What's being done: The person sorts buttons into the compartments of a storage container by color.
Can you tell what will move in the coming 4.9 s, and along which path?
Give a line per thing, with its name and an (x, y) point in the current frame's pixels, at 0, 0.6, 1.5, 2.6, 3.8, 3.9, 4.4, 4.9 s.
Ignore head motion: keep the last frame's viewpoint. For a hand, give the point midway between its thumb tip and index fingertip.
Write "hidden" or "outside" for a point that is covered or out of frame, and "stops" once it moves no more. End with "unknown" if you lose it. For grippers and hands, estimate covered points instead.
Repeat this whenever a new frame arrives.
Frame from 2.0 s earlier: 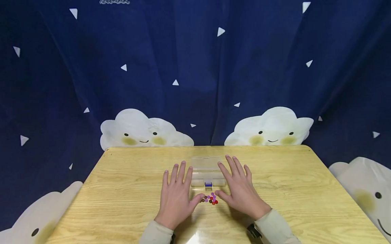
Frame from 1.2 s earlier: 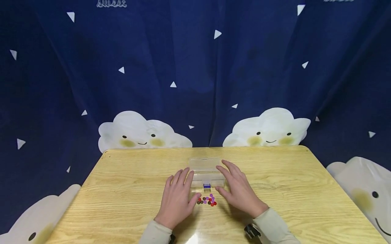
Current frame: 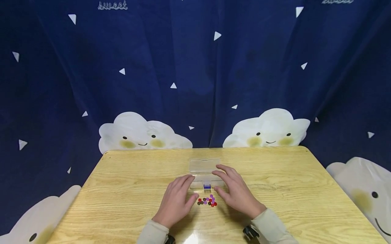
left hand: (198, 185) (197, 183) (191, 177) (193, 176) (196, 176) stops

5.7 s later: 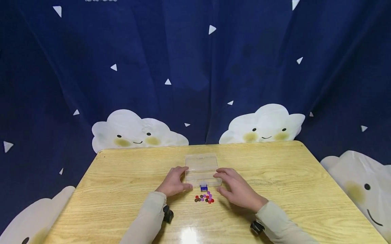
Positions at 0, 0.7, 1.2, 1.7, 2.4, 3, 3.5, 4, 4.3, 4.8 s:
right hand: (217, 181) (217, 192) (215, 197) (215, 198) stops

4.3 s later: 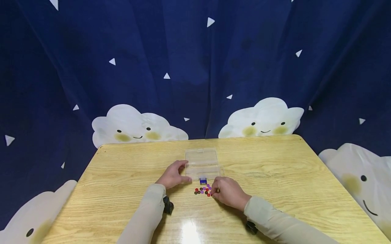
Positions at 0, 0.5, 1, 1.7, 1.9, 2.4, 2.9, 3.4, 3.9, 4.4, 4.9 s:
small red button: (211, 193) (212, 192) (211, 185) (211, 172) (211, 170) (209, 166) (206, 162) (204, 160) (204, 162) stops
right hand: (214, 195) (213, 193) (214, 184) (213, 172) (212, 170) (211, 167) (208, 162) (206, 161) stops

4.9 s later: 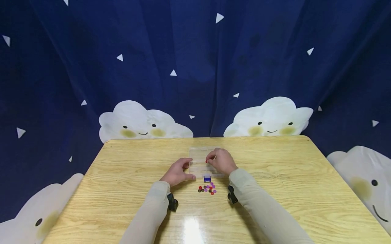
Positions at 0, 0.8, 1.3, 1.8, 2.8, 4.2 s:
right hand: (208, 161) (207, 162) (207, 162) (210, 164) (215, 178) (215, 186)

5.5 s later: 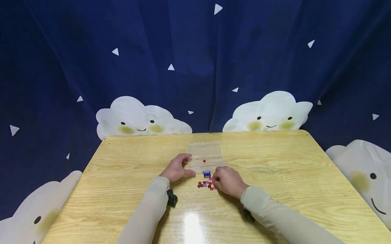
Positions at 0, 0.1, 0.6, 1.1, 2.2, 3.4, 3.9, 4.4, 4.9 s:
small purple button: (213, 182) (213, 182) (214, 182) (213, 178) (215, 171) (209, 160) (204, 159) (200, 161) (195, 163)
right hand: (215, 183) (215, 183) (216, 182) (215, 179) (216, 170) (211, 160) (206, 159) (201, 161) (197, 162)

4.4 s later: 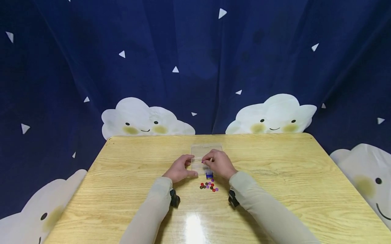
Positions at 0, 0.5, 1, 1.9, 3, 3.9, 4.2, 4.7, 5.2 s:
right hand: (204, 162) (200, 163) (198, 164) (199, 164) (208, 168) (210, 167) (212, 168) (217, 172) (218, 177)

